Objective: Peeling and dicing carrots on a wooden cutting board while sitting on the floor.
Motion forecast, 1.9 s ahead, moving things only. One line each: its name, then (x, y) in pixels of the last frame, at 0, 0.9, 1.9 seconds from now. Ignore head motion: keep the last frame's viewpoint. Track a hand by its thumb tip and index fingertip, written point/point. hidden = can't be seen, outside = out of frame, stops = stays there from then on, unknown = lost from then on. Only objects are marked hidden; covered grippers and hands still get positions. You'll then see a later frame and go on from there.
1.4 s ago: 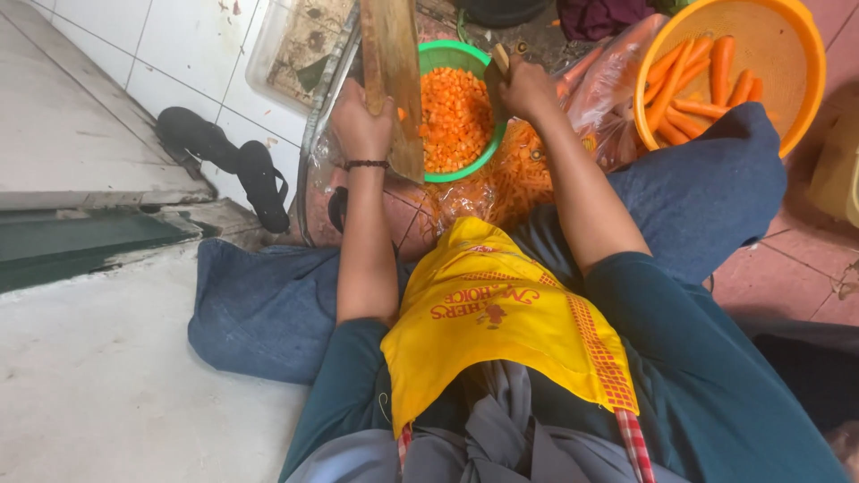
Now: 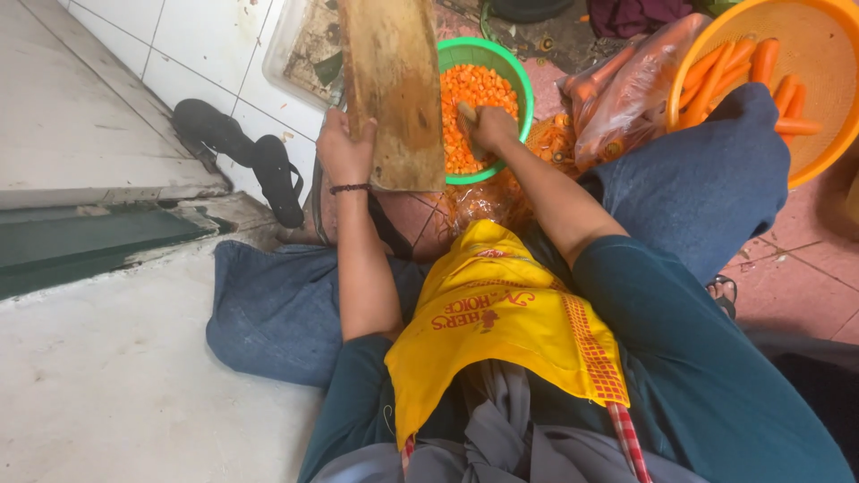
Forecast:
wooden cutting board: (393, 83) (356, 95) (426, 86)
kitchen knife with wooden handle: (468, 126) (454, 139) (813, 14)
left hand: (372, 119)/(347, 126) (317, 134)/(314, 143) (405, 158)/(403, 157)
right hand: (474, 127)/(477, 120) (455, 138)/(461, 139) outside

